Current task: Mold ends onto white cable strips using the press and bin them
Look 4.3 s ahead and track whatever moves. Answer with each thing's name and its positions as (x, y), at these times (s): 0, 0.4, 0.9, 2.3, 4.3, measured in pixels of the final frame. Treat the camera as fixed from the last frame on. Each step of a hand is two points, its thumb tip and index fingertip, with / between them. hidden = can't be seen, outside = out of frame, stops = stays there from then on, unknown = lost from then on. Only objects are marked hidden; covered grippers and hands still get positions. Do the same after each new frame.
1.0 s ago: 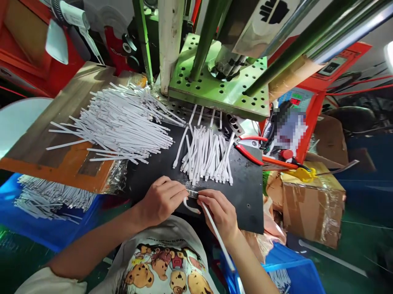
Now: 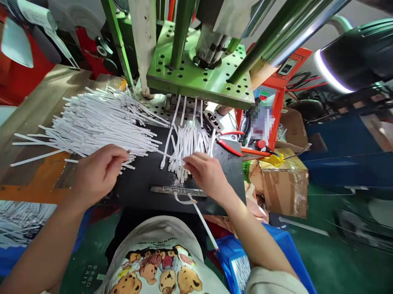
slotted metal fixture bar: hidden (194, 93) (194, 93) (200, 98) (183, 192)
white plastic molding runner: hidden (195, 88) (195, 88) (201, 96) (186, 190)
white cable strip: (182, 201) (182, 201) (182, 201) (182, 201) (190, 101)
white cable strip: (204, 224) (204, 224) (204, 224) (204, 224) (204, 102)
white cable strip: hidden (128, 199) (160, 192) (166, 199) (182, 103)
white cable strip: (166, 154) (223, 214) (213, 220) (206, 215) (207, 108)
white cable strip: (176, 110) (176, 110) (176, 110) (178, 118) (177, 227)
white cable strip: (184, 110) (184, 110) (184, 110) (186, 119) (188, 221)
white cable strip: (195, 112) (195, 112) (195, 112) (202, 121) (211, 216)
white cable strip: (201, 114) (201, 114) (201, 114) (215, 122) (221, 213)
left hand: (122, 157)/(126, 158) (146, 174)/(151, 171) (167, 194)/(173, 194) (182, 101)/(182, 97) (176, 101)/(179, 97)
right hand: (186, 164)/(183, 167) (199, 198)/(195, 197) (199, 197)/(193, 197) (222, 115)/(213, 111) (205, 97)/(200, 90)

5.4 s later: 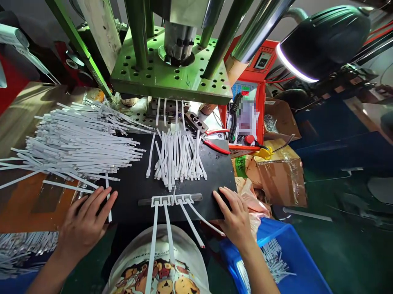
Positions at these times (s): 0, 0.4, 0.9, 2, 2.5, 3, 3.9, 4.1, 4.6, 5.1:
white plastic molding runner: (173, 197) (173, 197) (172, 197) (177, 180) (233, 197) hidden hidden hidden hidden hidden
white cable strip: hidden hidden hidden hidden hidden hidden hidden hidden (85, 226) (165, 215)
white cable strip: hidden hidden hidden hidden hidden hidden hidden hidden (138, 148) (198, 223)
left hand: (104, 210)/(117, 194) (104, 211)/(116, 194) (144, 203)/(151, 194) (152, 176)/(162, 173) unknown
right hand: (219, 209)/(214, 192) (224, 209)/(214, 192) (195, 204)/(188, 198) (198, 165)/(189, 160) (269, 202)/(265, 188) (250, 206)/(246, 197) (190, 157)/(192, 151) (162, 157)/(160, 157) (167, 165)/(165, 169) (178, 207)/(179, 207)

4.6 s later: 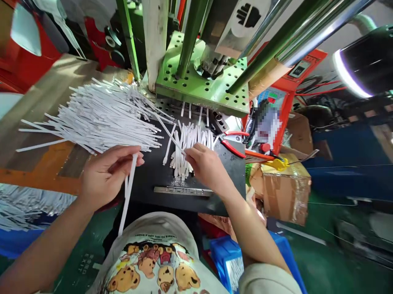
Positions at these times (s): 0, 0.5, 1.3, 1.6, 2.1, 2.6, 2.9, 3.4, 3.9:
white plastic molding runner: hidden hidden hidden (202, 83) (202, 83) (202, 83) (202, 83) (204, 88) (205, 92)
white cable strip: (203, 109) (203, 109) (203, 109) (203, 109) (203, 109) (203, 109) (203, 109) (205, 106) (211, 114)
white cable strip: (209, 112) (209, 112) (209, 112) (209, 112) (209, 112) (209, 112) (209, 112) (210, 110) (219, 121)
white cable strip: (128, 192) (185, 200) (184, 213) stops
white cable strip: (169, 133) (217, 213) (209, 216) stops
white cable strip: hidden hidden hidden hidden (166, 196) (164, 181) (171, 206) (169, 200) (169, 200)
white cable strip: hidden hidden hidden hidden (232, 203) (214, 227) (213, 229) (212, 215) (212, 215)
left hand: (135, 162)/(141, 152) (183, 192)/(186, 193) (110, 161)/(121, 162) (114, 151)/(120, 153) (165, 190)/(172, 189) (172, 192)/(176, 191) (171, 192)/(176, 191) (184, 94)/(189, 87) (182, 93)/(187, 85)
right hand: (187, 156)/(184, 159) (191, 196)/(193, 197) (193, 176)/(182, 179) (160, 127)/(159, 130) (205, 193)/(202, 192) (203, 196)/(197, 196) (203, 197)/(197, 198) (220, 91)/(215, 88) (222, 103)/(216, 100)

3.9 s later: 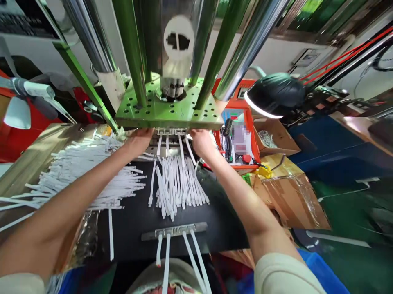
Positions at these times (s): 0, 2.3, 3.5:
slotted metal fixture bar: (171, 131) (170, 235) (170, 235)
white plastic molding runner: (171, 130) (170, 234) (170, 234)
white cable strip: (168, 145) (169, 260) (169, 260)
white cable strip: (181, 147) (194, 271) (194, 271)
white cable strip: (159, 145) (154, 260) (154, 260)
white cable strip: (190, 150) (210, 266) (210, 266)
left hand: (153, 135)/(157, 127) (156, 143)/(161, 131) (102, 246)/(119, 226)
right hand: (189, 135)/(184, 133) (182, 138)/(174, 130) (227, 238)/(214, 218)

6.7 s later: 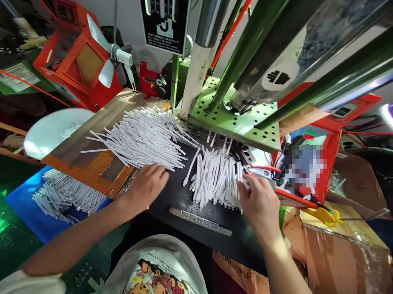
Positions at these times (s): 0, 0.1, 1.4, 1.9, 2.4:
white cable strip: hidden hidden (206, 263) (195, 247) (195, 247)
left hand: (162, 179)/(167, 182) (152, 174)/(157, 177) (196, 223)/(197, 223) (154, 155)/(154, 157) unknown
right hand: (235, 181)/(236, 177) (217, 173)/(215, 173) (213, 232)/(203, 227) (185, 158)/(184, 161) (226, 229)/(222, 228)

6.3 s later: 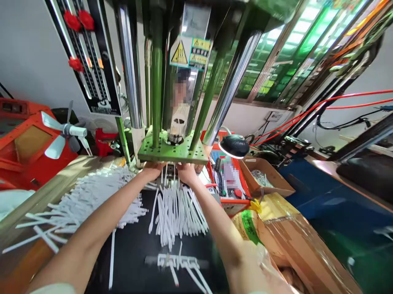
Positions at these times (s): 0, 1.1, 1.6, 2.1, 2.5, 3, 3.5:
white plastic molding runner: (179, 258) (179, 258) (179, 258) (177, 253) (185, 228) (233, 251) hidden
right hand: (178, 167)/(172, 161) (234, 281)/(212, 251) (214, 287)/(209, 252) (189, 231)/(181, 237) (200, 210)/(194, 212) (245, 235)/(238, 230) (238, 269)/(229, 252)

